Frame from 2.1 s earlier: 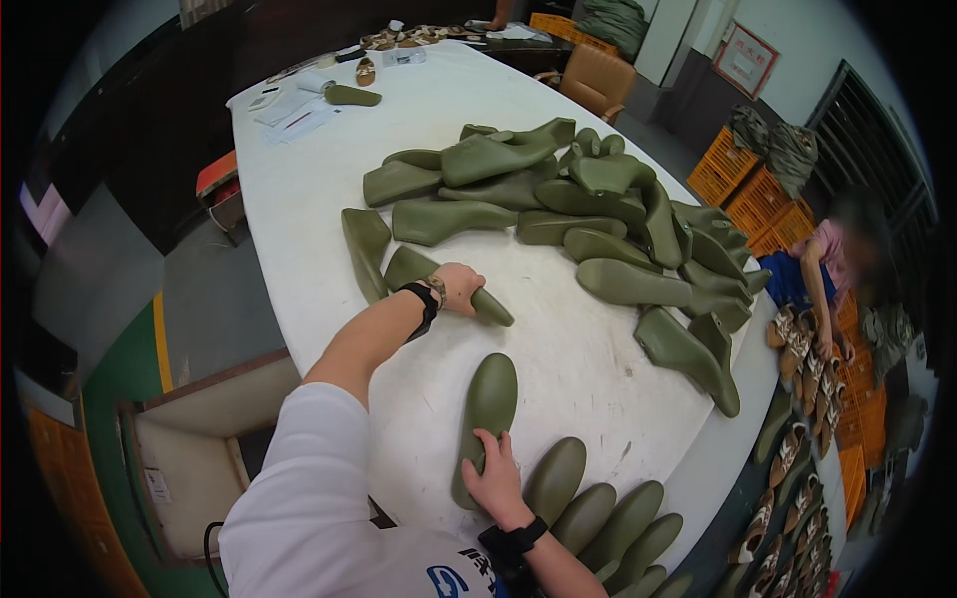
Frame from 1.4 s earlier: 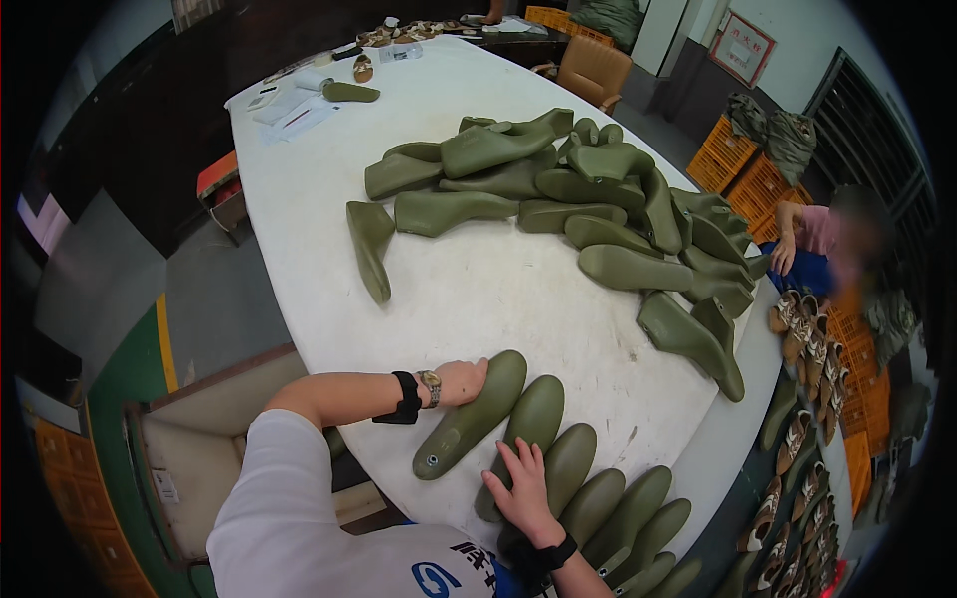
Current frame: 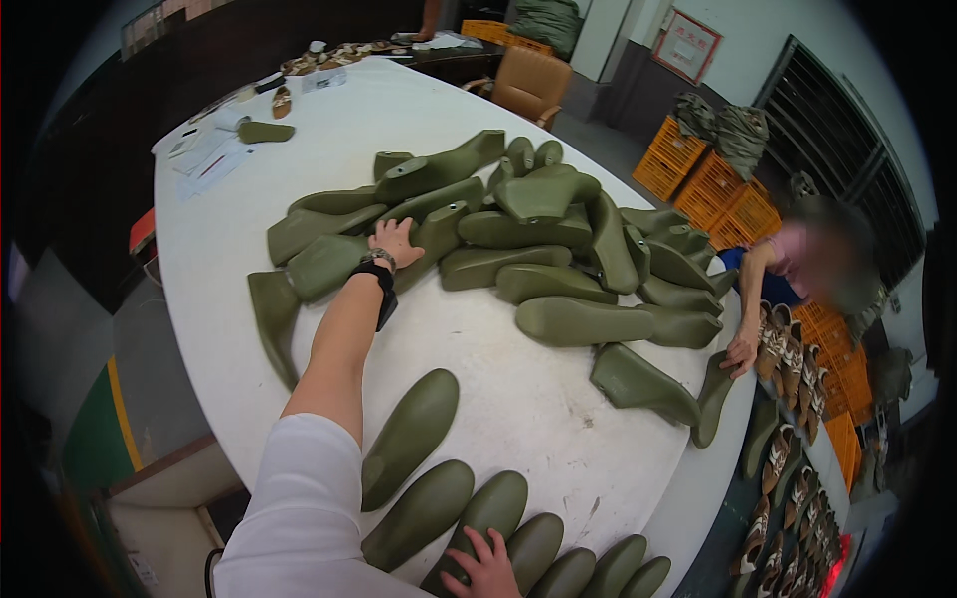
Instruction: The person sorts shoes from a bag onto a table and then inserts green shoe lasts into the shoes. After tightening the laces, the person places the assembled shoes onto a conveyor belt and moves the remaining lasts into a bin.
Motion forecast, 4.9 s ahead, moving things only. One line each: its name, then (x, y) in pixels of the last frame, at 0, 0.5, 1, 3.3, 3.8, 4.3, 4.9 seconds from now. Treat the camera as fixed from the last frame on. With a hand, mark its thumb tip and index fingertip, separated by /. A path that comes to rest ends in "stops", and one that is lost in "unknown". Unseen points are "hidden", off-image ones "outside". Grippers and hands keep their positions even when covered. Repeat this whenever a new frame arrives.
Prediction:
green shoe last: (431, 239) (404, 319) (491, 515) (682, 521) stops
green shoe last: (501, 266) (501, 266) (501, 266) (523, 288) (571, 375) (634, 490) (617, 508)
green shoe last: (583, 320) (583, 320) (583, 320) (583, 320) (583, 320) (652, 377) (664, 458)
left hand: (419, 252)/(408, 223) (409, 298)/(396, 297) (467, 500)/(494, 470) (491, 342)/(490, 277) (569, 418)/(537, 361) (591, 512)/(609, 472) (594, 464)/(610, 398)
right hand: (447, 576)/(453, 554) (445, 569)/(451, 546) (489, 509)/(507, 464) (672, 571)/(692, 558) (671, 564)/(690, 551) (635, 425)/(656, 416) (730, 431)/(719, 417)

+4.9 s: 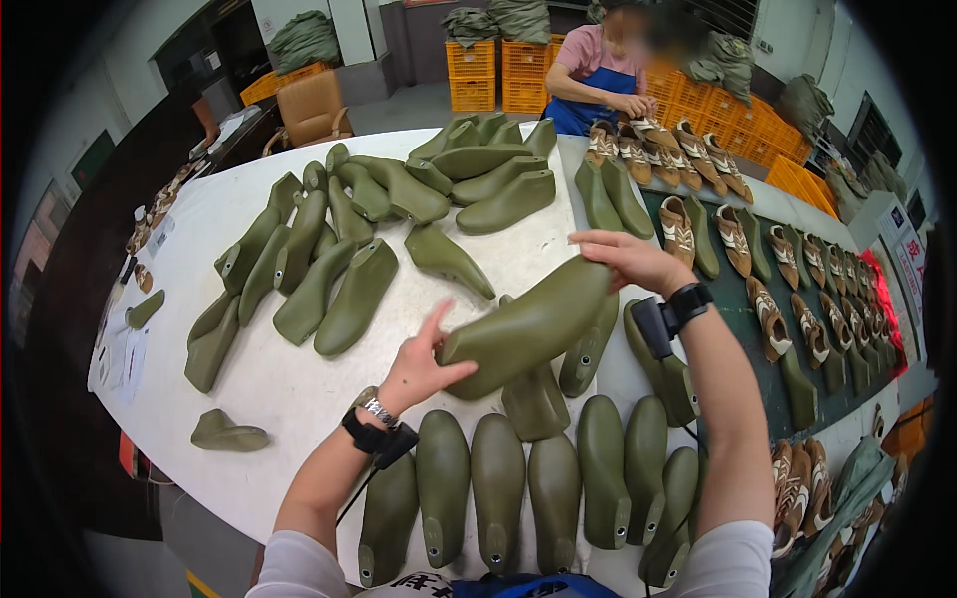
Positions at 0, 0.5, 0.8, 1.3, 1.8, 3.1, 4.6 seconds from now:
green shoe last: (534, 396) (512, 362) (501, 358) stops
green shoe last: (531, 326) (551, 361) (548, 353) stops
green shoe last: (356, 296) (356, 296) (356, 296) (430, 268) (452, 279) stops
green shoe last: (314, 293) (314, 293) (314, 293) (314, 293) (315, 286) (437, 399) (437, 399)
green shoe last: (227, 434) (227, 434) (227, 434) (227, 434) (227, 434) (230, 441) (555, 515)
left hand: (473, 371)/(449, 309) (527, 376)/(501, 338) (406, 331)/(384, 301) (483, 307)/(448, 281) (333, 294)/(308, 269) (239, 447)/(224, 436) (523, 527)/(521, 521)
right hand: (590, 256)/(581, 251) (579, 331)/(583, 310) (566, 339)/(584, 315) (565, 344)/(586, 321) (559, 345)/(581, 323) (580, 333)/(598, 313) (555, 500)/(572, 450)

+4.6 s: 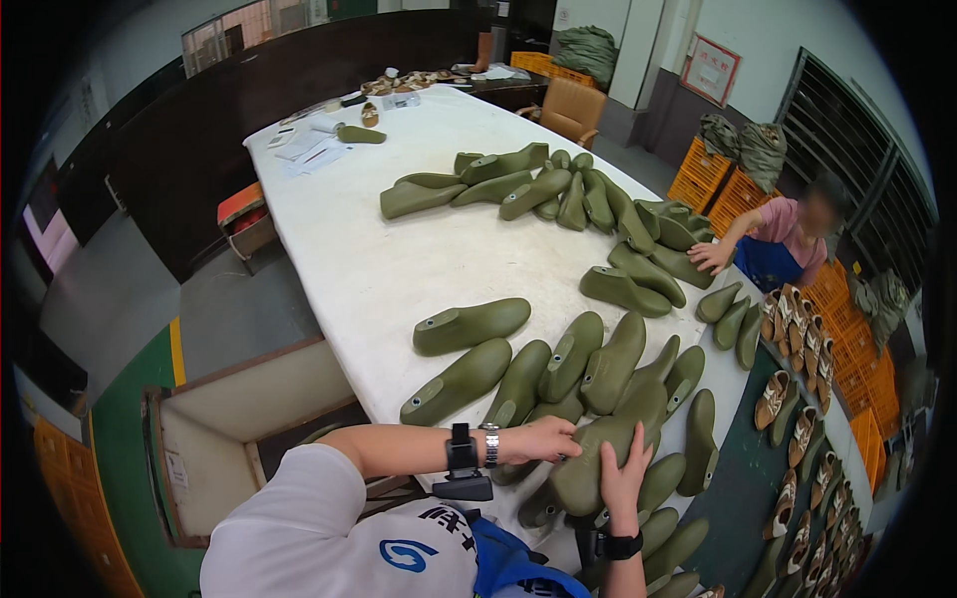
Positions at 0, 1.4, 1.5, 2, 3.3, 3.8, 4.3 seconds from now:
green shoe last: (419, 197) (433, 215) (432, 218) (607, 315) (646, 454) hidden hidden
green shoe last: (492, 188) (492, 188) (492, 188) (492, 188) (558, 397) (554, 433) (554, 433)
green shoe last: (535, 193) (535, 193) (535, 193) (535, 193) (535, 193) (535, 193) (506, 195)
left hand: (577, 445)/(572, 446) (416, 225)/(417, 229) (417, 229)/(419, 233) (521, 244)/(533, 226) (583, 350)/(586, 349) (608, 300)/(614, 287) (487, 205)/(486, 198)
right hand: (600, 452)/(639, 424) (580, 351)/(585, 336) (576, 343)/(581, 329) (633, 331)/(596, 328) (659, 474)/(645, 477) (625, 487)/(663, 479) (665, 470)/(692, 475)

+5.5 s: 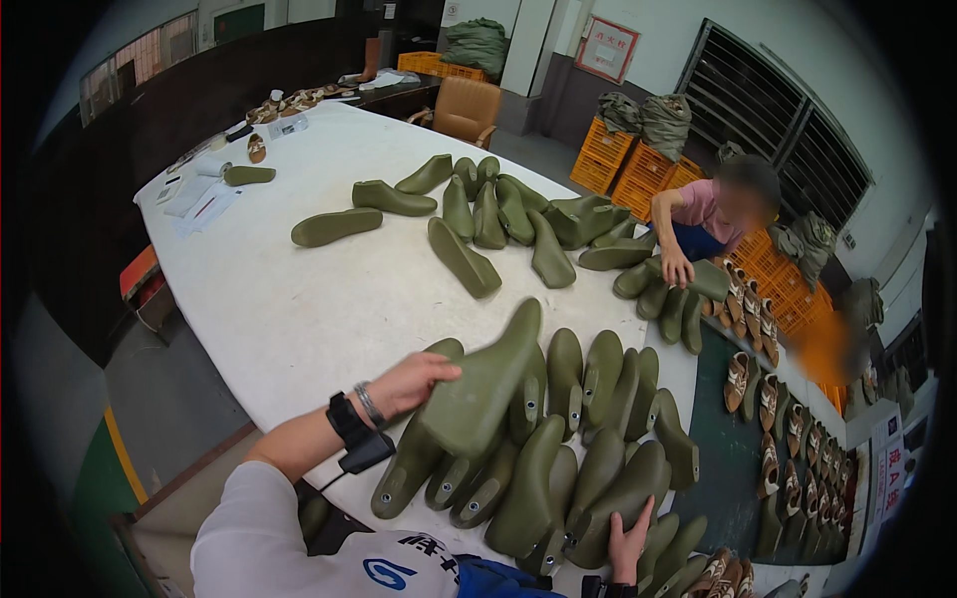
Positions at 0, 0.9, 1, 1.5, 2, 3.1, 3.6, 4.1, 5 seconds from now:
green shoe last: (621, 501) (627, 468) (630, 458) (633, 460) (637, 462) outside (766, 588) (751, 507) (766, 506)
green shoe last: (481, 384) (575, 485) stops
green shoe last: (487, 217) (487, 217) (487, 217) (483, 212) (495, 267) (570, 473) stops
green shoe last: hidden hidden hidden hidden hidden (696, 562) (683, 546) (681, 546) (696, 518)
left hand: (457, 369)/(467, 374) (515, 277)/(512, 257) (495, 252)/(488, 236) (499, 248)/(487, 214) (488, 247)/(490, 260) outside/(672, 596) (655, 566)/(669, 557) (646, 565)/(667, 545) (685, 504)/(672, 507)
right hand: (615, 519)/(654, 498) (610, 514)/(644, 501) (613, 517)/(646, 505) (613, 535)/(645, 522) (606, 512)/(639, 498) outside (750, 591)/(736, 587) (746, 502)/(748, 495) (746, 527)/(758, 509)

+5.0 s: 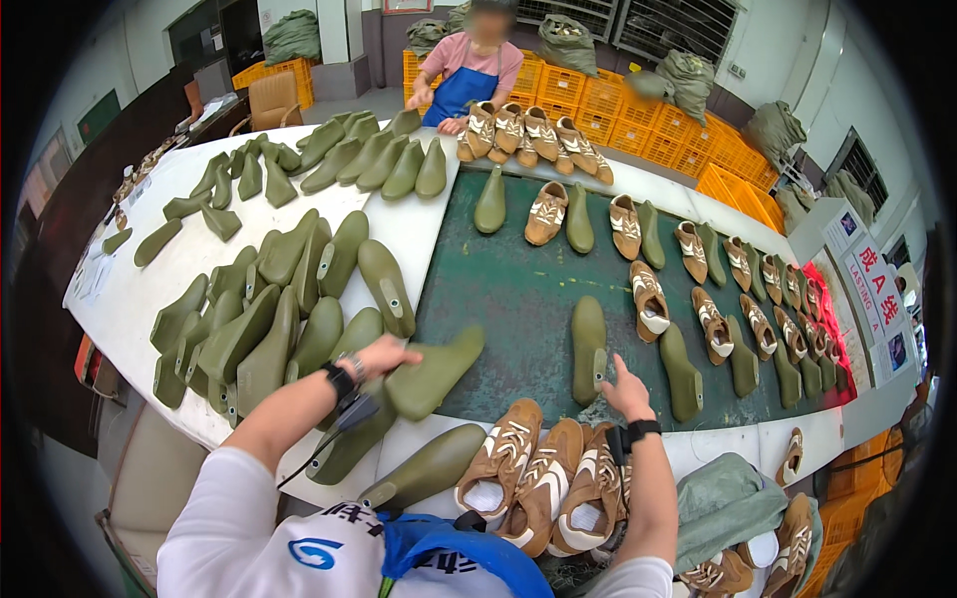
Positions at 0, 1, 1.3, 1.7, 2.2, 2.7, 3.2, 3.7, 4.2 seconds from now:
green shoe last: (434, 374) (473, 322) (473, 322) (473, 322) (473, 322) (473, 322) (473, 322) (485, 322) (491, 339)
green shoe last: (423, 468) (423, 468) (423, 468) (423, 468) (423, 468) (423, 468) (428, 454) (428, 457) (408, 376)
brown and white sneaker: (592, 490) (589, 491) (600, 480) (561, 486) (551, 462) (506, 355) (552, 277) stops
left hand: (420, 358)/(409, 365) (531, 479)/(531, 462) (560, 484)/(555, 472) (537, 463)/(523, 454) (520, 493)/(526, 495) (486, 382)/(502, 364) (394, 481)/(407, 455) (393, 497)/(397, 456) (389, 366)/(394, 372)
right hand: (604, 386)/(618, 356) (611, 496)/(622, 490) (600, 517)/(612, 504) (561, 520)/(548, 505) (585, 496)/(604, 483) (497, 435)/(506, 417) (560, 319)/(567, 300) (473, 343)/(480, 323) (538, 373)/(544, 344)

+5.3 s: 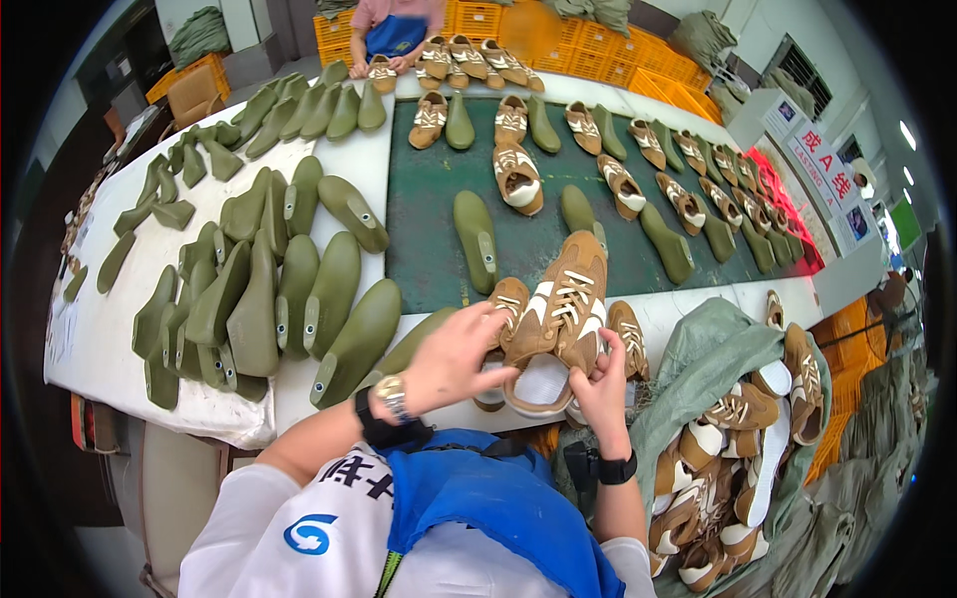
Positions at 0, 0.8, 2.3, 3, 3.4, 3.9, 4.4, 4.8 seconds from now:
brown and white sneaker: (559, 318) (433, 237) (453, 188) stops
brown and white sneaker: (502, 329) (502, 329) (487, 353) (513, 352) (516, 354) (485, 352) (493, 334) (493, 334)
brown and white sneaker: hidden hidden (575, 354) (575, 354) (575, 354) (572, 351) (552, 339) (542, 359)
left hand: (506, 365)/(506, 313) (401, 346)/(391, 332) (479, 341)/(482, 321) (469, 345)/(488, 327) (475, 382)/(484, 381) (468, 359)/(470, 352) (543, 366)/(568, 343) (529, 370)/(543, 370)
right hand: (576, 370)/(599, 331) (455, 278)/(457, 260) (512, 365)/(517, 332) (511, 390)/(499, 371) (541, 379)/(555, 351) (591, 373)/(598, 354) (565, 368)/(582, 343) (566, 377)/(586, 359)

